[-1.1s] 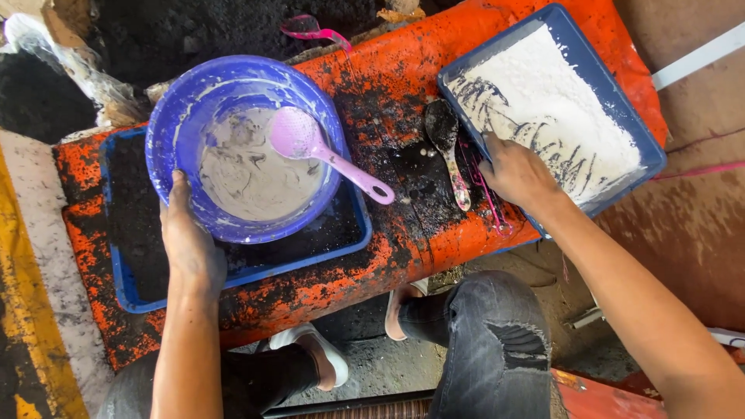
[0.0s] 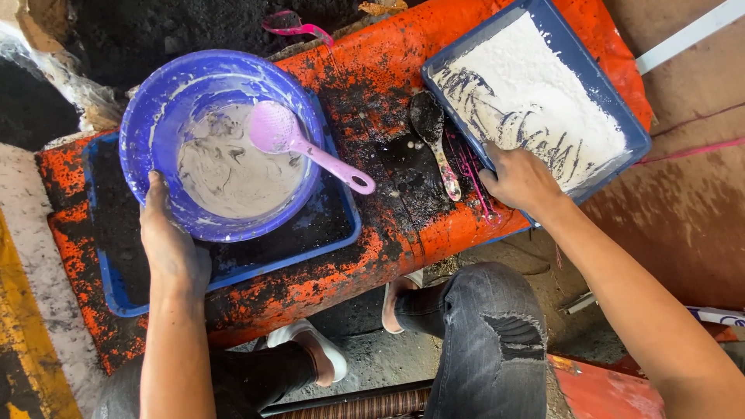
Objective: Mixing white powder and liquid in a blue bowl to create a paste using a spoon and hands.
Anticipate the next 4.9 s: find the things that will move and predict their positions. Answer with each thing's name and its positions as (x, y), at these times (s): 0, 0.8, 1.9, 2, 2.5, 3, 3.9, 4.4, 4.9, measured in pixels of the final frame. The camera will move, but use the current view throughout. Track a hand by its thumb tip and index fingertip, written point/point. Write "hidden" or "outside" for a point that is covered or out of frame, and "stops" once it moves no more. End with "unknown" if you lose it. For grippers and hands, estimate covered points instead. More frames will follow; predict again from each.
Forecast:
round blue bowl: (222, 145) (219, 143) (232, 148) (233, 147) (237, 158) (239, 179) (240, 164) (253, 174) (272, 183)
light pink plastic spoon: (300, 143) (298, 140) (309, 147) (309, 146) (310, 156) (306, 182) (293, 161) (306, 174) (318, 185)
left hand: (155, 167)/(167, 168) (149, 172)/(175, 158) (170, 174)/(192, 161) (170, 173)/(189, 161) (174, 173)/(180, 174) (167, 199)/(166, 203) (156, 200)/(173, 197) (171, 194)/(176, 191) (198, 202)/(197, 201)
right hand: (484, 179)/(487, 155) (501, 219)/(524, 204) (475, 211)/(497, 207) (477, 210)/(495, 208) (510, 166)/(519, 198) (254, 171)/(279, 148) (199, 245)/(220, 216) (182, 244)/(201, 196) (240, 274)/(287, 254)

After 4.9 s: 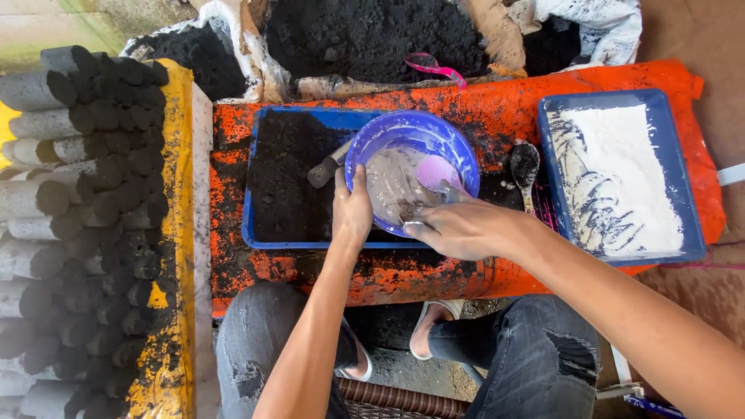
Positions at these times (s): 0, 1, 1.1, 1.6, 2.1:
round blue bowl: (412, 172) (420, 166) (423, 168) (431, 175) (436, 170)
light pink plastic spoon: (448, 184) (467, 192) (487, 210) (479, 192) hidden
left hand: (361, 168)/(342, 170) (369, 167)/(347, 165) (372, 166)/(348, 166) (379, 176)/(355, 172) (380, 175)/(355, 173)
right hand: (402, 224)/(417, 228) (450, 169)/(440, 139) (421, 180)/(419, 161) (389, 207)/(397, 172) (425, 137)/(422, 140)

